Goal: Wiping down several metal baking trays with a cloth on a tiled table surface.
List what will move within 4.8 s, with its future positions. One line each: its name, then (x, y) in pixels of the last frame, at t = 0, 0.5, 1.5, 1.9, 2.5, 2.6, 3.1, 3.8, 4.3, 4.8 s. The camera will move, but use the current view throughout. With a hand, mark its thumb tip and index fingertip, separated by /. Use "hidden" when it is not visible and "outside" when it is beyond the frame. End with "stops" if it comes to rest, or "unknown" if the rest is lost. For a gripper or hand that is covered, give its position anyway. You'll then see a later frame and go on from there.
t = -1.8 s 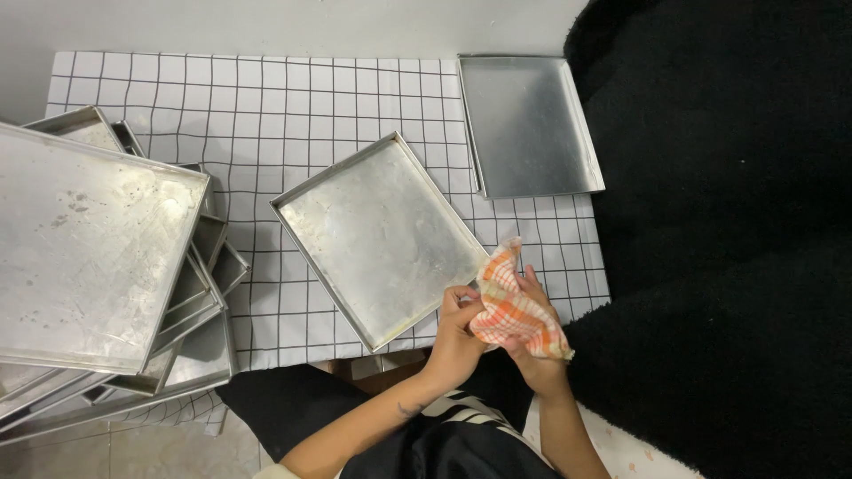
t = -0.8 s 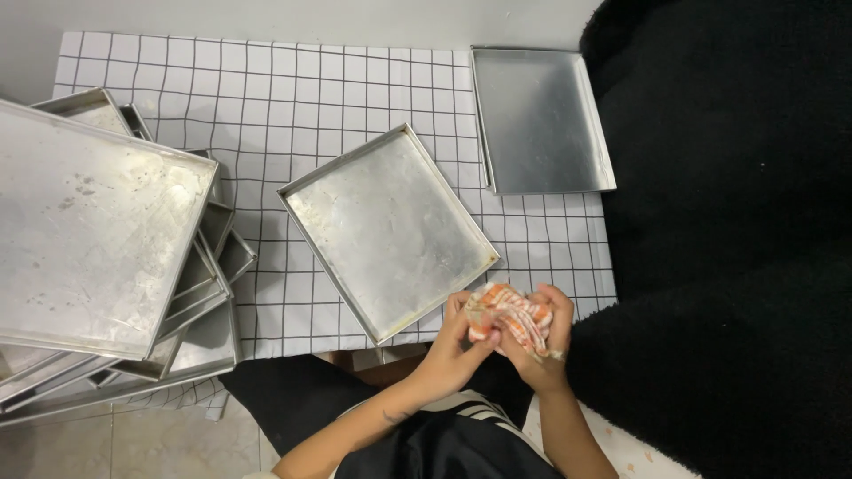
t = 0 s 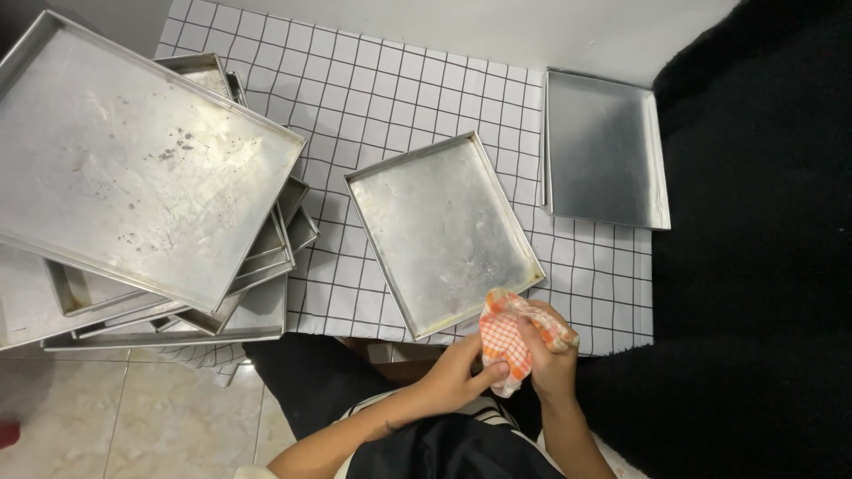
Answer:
orange and white checked cloth: (515, 335) (510, 322) (421, 265) (427, 278) (452, 255) (458, 250) (451, 252) (468, 218) (485, 246) (502, 291)
small metal baking tray: (445, 234) (445, 234) (472, 245) (472, 240) (467, 237) (467, 239) (469, 238) (472, 235) (455, 265) (444, 297)
left hand: (508, 364)/(509, 348) (393, 271)/(391, 260) (364, 222)/(367, 205) (368, 219)/(370, 207) (362, 216)/(367, 204) (364, 217)/(367, 204) (365, 216)/(369, 206) (367, 220)/(370, 206) (363, 201)/(364, 204) (370, 201)/(370, 206)
right hand: (522, 318)/(517, 309) (497, 298)/(495, 276) (372, 226)/(393, 222) (402, 246)/(385, 227) (422, 216)/(421, 188) (427, 214)/(430, 183) (412, 216)/(425, 191) (445, 173)/(463, 155) (465, 198)/(480, 188) (485, 241)/(498, 231)

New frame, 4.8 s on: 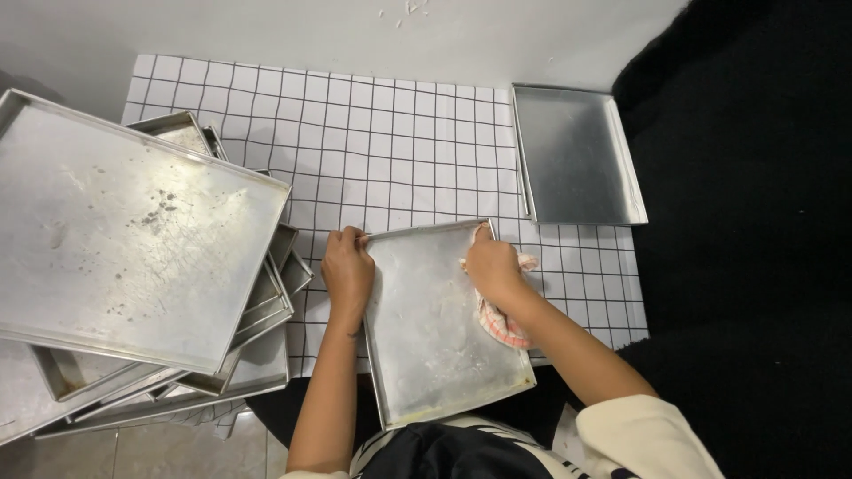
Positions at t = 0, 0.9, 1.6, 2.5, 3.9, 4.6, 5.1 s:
orange and white checked cloth: (499, 306) (517, 338) (544, 322) (551, 384) (627, 352) (627, 399) (646, 360)
small metal baking tray: (445, 321) (444, 309) (441, 263) (467, 269) stops
left hand: (360, 237)/(360, 241) (358, 238)/(362, 239) (343, 249)/(338, 243) (531, 414)/(505, 317) (563, 314)/(569, 331) (590, 296)/(590, 327) (586, 281)/(580, 316)
right hand: (476, 259)/(488, 247) (493, 299)/(506, 285) (548, 315)/(545, 279) (589, 344)/(553, 346) (729, 353)/(707, 343) (724, 468)/(685, 359) (752, 369)/(790, 398)

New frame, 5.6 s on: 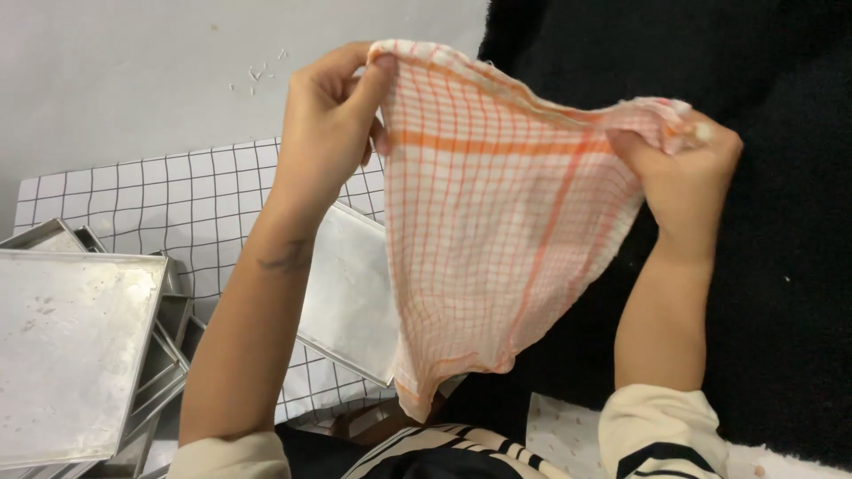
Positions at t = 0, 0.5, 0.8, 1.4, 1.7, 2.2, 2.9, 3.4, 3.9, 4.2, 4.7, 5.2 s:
orange and white checked cloth: (495, 206) (473, 236) (459, 293) (451, 311) (451, 310) (494, 271) (470, 252) (469, 288) (466, 305) (465, 307) (476, 297) (531, 212)
left hand: (386, 58)/(411, 77) (390, 147)/(408, 149) (395, 344)/(405, 346) (383, 260)/(364, 266) (405, 256)/(396, 258) (379, 259)/(396, 260) (397, 248)/(365, 189) (419, 304)/(396, 256) (415, 307)/(388, 278) (419, 316)/(397, 318) (413, 301)/(403, 292) (424, 304)/(408, 284)
right hand: (615, 131)/(652, 161) (589, 163)/(592, 141) (550, 336)/(522, 325) (493, 258)/(522, 256) (491, 251)/(497, 253) (606, 277)/(615, 272) (557, 225)/(615, 173) (527, 287)/(530, 268) (519, 302)/(539, 292) (509, 306)/(544, 291) (529, 272)/(532, 255) (521, 262)/(513, 220)

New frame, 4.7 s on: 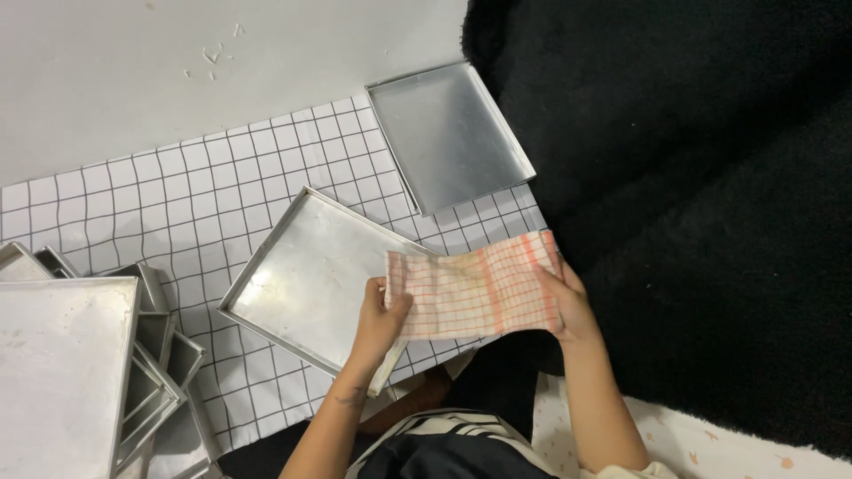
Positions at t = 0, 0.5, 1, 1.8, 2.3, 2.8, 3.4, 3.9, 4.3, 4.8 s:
orange and white checked cloth: (473, 290) (528, 203) (493, 265) (486, 270) (468, 293) (458, 283) (420, 274) (350, 329) (287, 296) (274, 268)
small metal baking tray: (332, 287) (332, 287) (298, 263) (293, 272) (293, 272) (293, 272) (293, 272) (322, 279) (322, 272) (322, 269)
left hand: (406, 297)/(395, 286) (416, 302)/(399, 281) (371, 322)/(358, 295) (487, 322)/(494, 305) (481, 317)/(479, 278) (277, 341)/(246, 337) (274, 351)/(232, 346) (236, 307)/(225, 290) (234, 301)/(235, 287) (237, 307)/(233, 287)
right hand: (528, 263)/(532, 242) (518, 259)/(507, 214) (457, 312)/(454, 280) (510, 252)/(534, 230) (483, 308)/(478, 293) (448, 316)/(450, 275) (430, 294)/(418, 272) (355, 342)/(336, 343) (284, 310)/(279, 309) (281, 277)/(263, 259)

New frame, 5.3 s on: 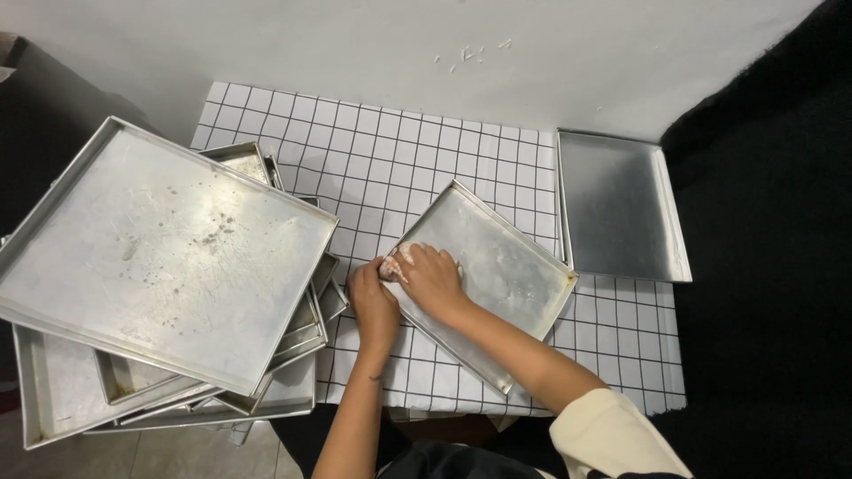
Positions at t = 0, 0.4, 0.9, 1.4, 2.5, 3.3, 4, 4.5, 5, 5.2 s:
orange and white checked cloth: (406, 263) (442, 217) (447, 217) (413, 262) (454, 208) (562, 324) (436, 324) (411, 291) (449, 268) (486, 243)
small metal baking tray: (479, 285) (477, 285) (479, 287) (478, 286) (480, 289) (485, 356) (486, 331) (486, 319) (491, 314) (494, 309)
left hand: (375, 281)/(382, 262) (376, 283)/(381, 264) (375, 283)/(382, 268) (374, 282)/(381, 268) (373, 288)/(380, 270) (371, 376)/(379, 328) (372, 301)/(358, 273) (379, 287)/(385, 270) (386, 291)/(398, 270) (387, 293)/(397, 272)
right hand: (394, 272)/(399, 258) (431, 221)/(437, 215) (435, 219)/(438, 211) (406, 266)/(407, 256) (443, 208)/(447, 212) (550, 318)/(559, 336) (433, 343)/(417, 330) (397, 292)/(394, 290) (441, 271)/(446, 268) (478, 244)/(483, 244)

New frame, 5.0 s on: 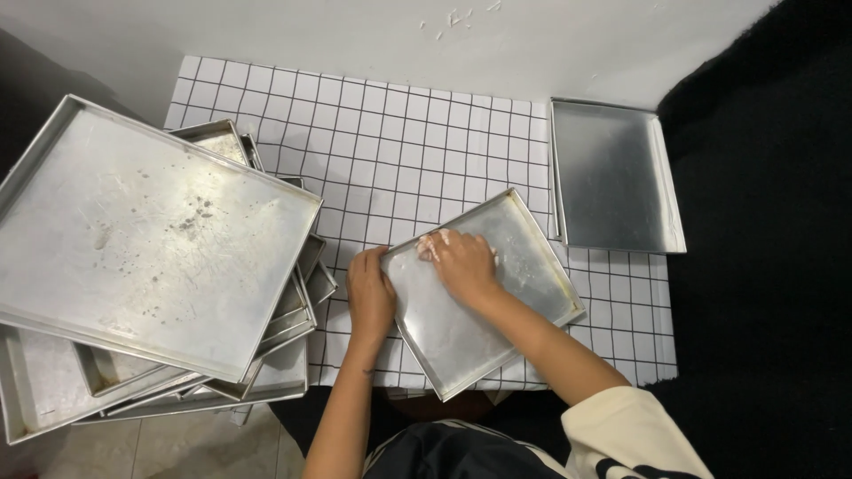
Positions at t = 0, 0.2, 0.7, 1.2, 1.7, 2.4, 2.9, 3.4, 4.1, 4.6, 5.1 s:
orange and white checked cloth: (439, 246) (478, 220) (448, 234) (474, 198) (466, 195) (424, 229) (430, 206) (430, 210) (497, 222) (462, 214) (517, 226)
small metal baking tray: (482, 291) (485, 286) (484, 282) (479, 275) (472, 284) (464, 296) (465, 283) stops
left hand: (375, 271)/(387, 250) (377, 273)/(387, 251) (377, 273)/(390, 250) (375, 278)/(387, 255) (369, 305)/(375, 278) (397, 260)/(400, 234) (396, 257)/(396, 228) (405, 253)/(399, 223) (404, 251)/(399, 222) (407, 251)/(407, 225) (402, 255)/(401, 226)
right hand: (432, 250)/(437, 246) (469, 221)/(474, 221) (437, 234)/(441, 227) (466, 201)/(469, 207) (458, 194)/(460, 187) (416, 238)/(410, 227) (420, 208)/(414, 193) (423, 212)/(415, 201) (491, 227)/(495, 223) (460, 217)/(460, 204) (514, 227)/(521, 225)

